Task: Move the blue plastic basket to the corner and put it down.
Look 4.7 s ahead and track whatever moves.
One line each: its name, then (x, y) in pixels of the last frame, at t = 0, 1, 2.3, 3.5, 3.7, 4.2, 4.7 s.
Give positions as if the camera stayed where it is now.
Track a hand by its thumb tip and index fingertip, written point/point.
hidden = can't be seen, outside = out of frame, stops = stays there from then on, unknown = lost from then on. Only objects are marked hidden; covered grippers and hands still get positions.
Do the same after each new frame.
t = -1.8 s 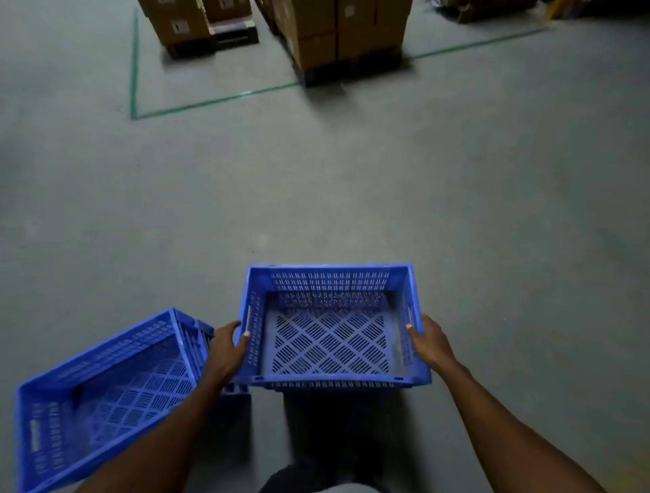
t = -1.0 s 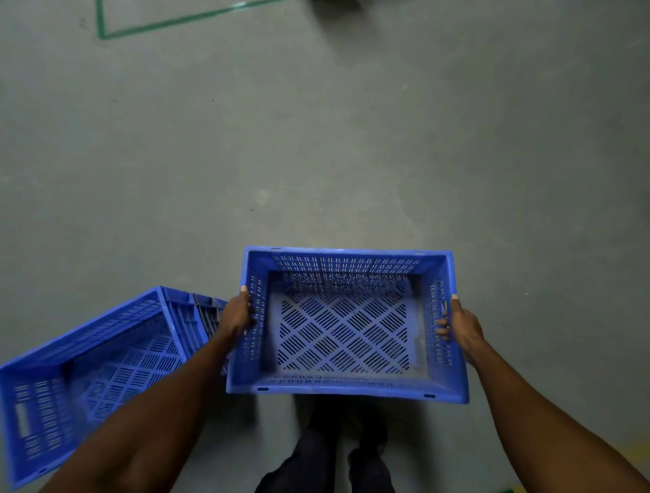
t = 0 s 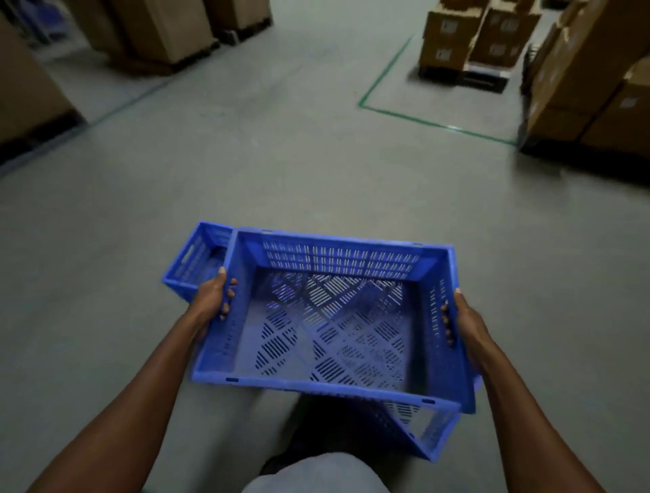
blue plastic basket with lattice bottom: (337, 320) outside hidden hidden hidden hidden hidden
right hand: (456, 289)/(444, 313) outside unknown

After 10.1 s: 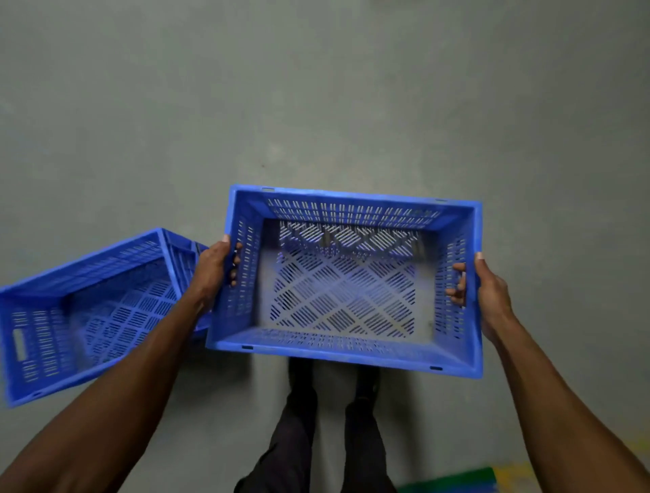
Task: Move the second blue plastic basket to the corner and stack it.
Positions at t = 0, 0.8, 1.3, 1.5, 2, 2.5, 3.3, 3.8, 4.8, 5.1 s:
blue plastic basket with lattice bottom: (347, 281) (106, 420) outside outside hidden hidden hidden outside outside outside
left hand: (228, 236)/(241, 248) outside outside unknown
right hand: (479, 253)/(456, 269) (215, 224)/(224, 266) outside outside unknown

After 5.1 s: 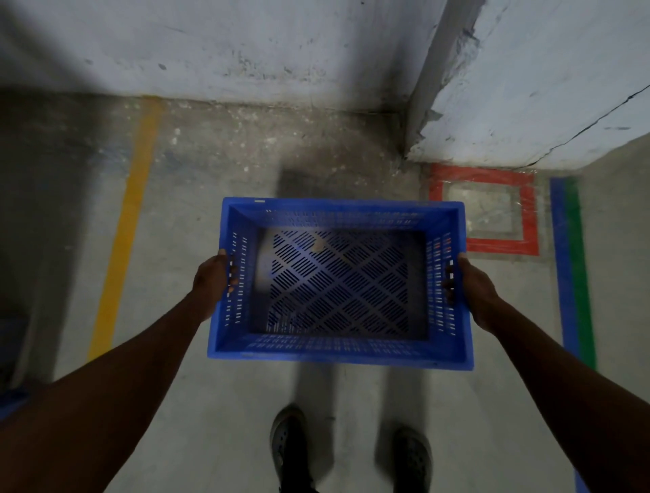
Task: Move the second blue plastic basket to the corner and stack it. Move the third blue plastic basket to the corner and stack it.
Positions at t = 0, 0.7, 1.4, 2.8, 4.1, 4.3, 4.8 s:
left hand: (222, 251)/(236, 265) (214, 259)/(214, 258) unknown
right hand: (461, 253)/(446, 273) (483, 273)/(482, 279) unknown

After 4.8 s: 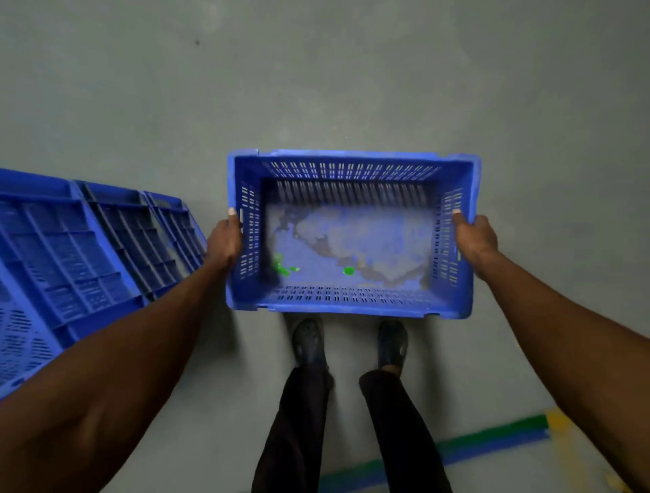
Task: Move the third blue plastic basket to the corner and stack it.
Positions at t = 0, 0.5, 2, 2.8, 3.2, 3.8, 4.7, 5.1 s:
blue plastic basket with green-spotted solid bottom: (351, 235) (352, 237) hidden hidden hidden hidden outside outside
left hand: (228, 204)/(244, 235) (207, 195)/(225, 225) unknown
right hand: (456, 211)/(462, 226) (497, 212)/(483, 224) unknown

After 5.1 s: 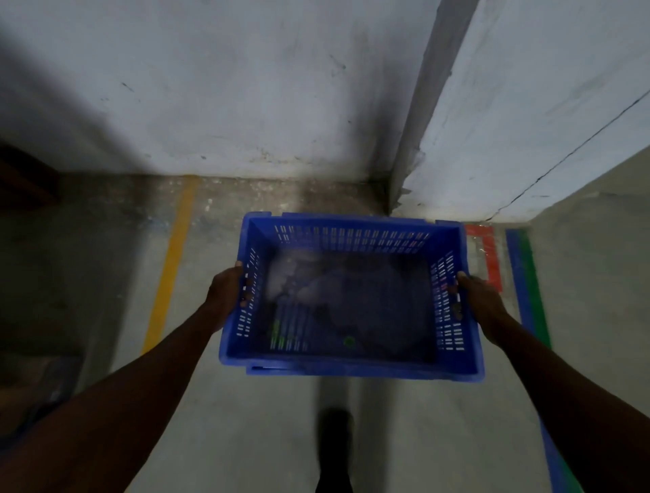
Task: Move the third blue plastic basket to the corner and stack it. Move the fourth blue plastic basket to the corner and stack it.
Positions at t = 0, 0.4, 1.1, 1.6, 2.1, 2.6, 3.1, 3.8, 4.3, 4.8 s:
blue plastic basket with green-spotted solid bottom: (352, 297) (349, 298) (343, 313) (334, 320) (334, 320) hidden hidden hidden hidden hidden
left hand: (240, 264)/(251, 278) (232, 275)/(246, 286) (232, 288)/(223, 289) (282, 333)/(302, 338) unknown
right hand: (460, 274)/(453, 286) (456, 274)/(449, 283) (445, 296)/(450, 296) (600, 412)/(571, 401) unknown

